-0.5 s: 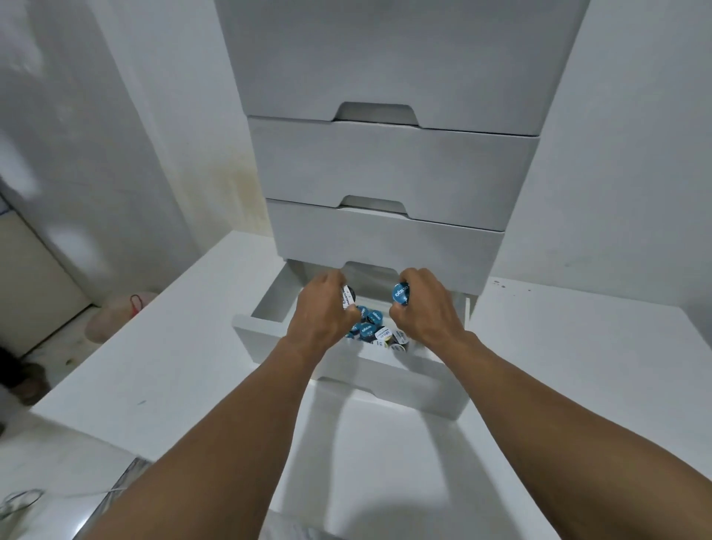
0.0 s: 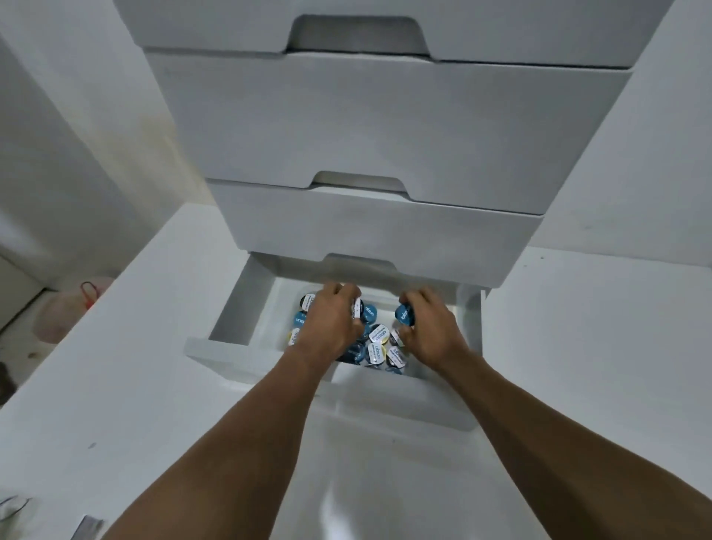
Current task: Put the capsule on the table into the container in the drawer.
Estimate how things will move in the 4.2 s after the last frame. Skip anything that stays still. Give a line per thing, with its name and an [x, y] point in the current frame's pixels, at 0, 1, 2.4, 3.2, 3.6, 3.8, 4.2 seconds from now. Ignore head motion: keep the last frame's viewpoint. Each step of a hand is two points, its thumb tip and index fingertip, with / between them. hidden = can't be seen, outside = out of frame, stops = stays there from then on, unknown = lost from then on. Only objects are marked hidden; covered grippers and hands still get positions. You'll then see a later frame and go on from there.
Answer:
white-lidded capsule: [357, 308] [384, 314] stops
left hand: [360, 320]/[357, 291] [383, 323]/[387, 297] [359, 321]/[358, 308] [281, 390]/[284, 357] [280, 395]/[281, 362] [276, 383]/[282, 363] [282, 375]/[284, 364]
right hand: [402, 326]/[401, 303] [393, 314]/[397, 307] [402, 332]/[404, 323] [349, 407]/[365, 373] [368, 413]/[379, 385] [377, 400]/[383, 378] [385, 395]/[380, 385]

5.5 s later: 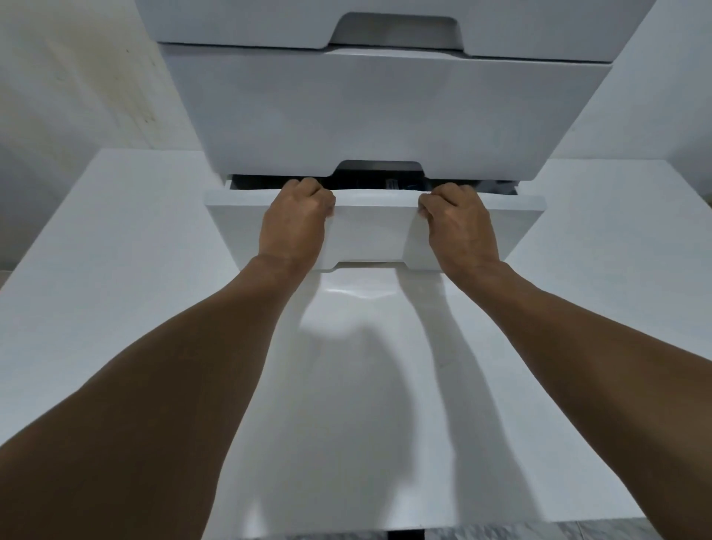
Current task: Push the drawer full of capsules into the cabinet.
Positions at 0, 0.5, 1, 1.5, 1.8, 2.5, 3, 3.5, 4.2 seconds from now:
left hand: [314, 212]/[324, 205] [342, 216]/[311, 123] [334, 201]/[306, 124] [332, 208]/[306, 134] [326, 202]/[315, 134] [319, 211]/[311, 209] [316, 201]/[313, 199] [311, 196]/[312, 195] [339, 206]/[315, 117]
right hand: [439, 223]/[427, 213] [407, 221]/[437, 135] [402, 210]/[439, 138] [408, 208]/[439, 135] [419, 208]/[443, 136] [435, 209]/[438, 202] [439, 195]/[441, 194] [436, 192]/[434, 193] [423, 204]/[431, 127]

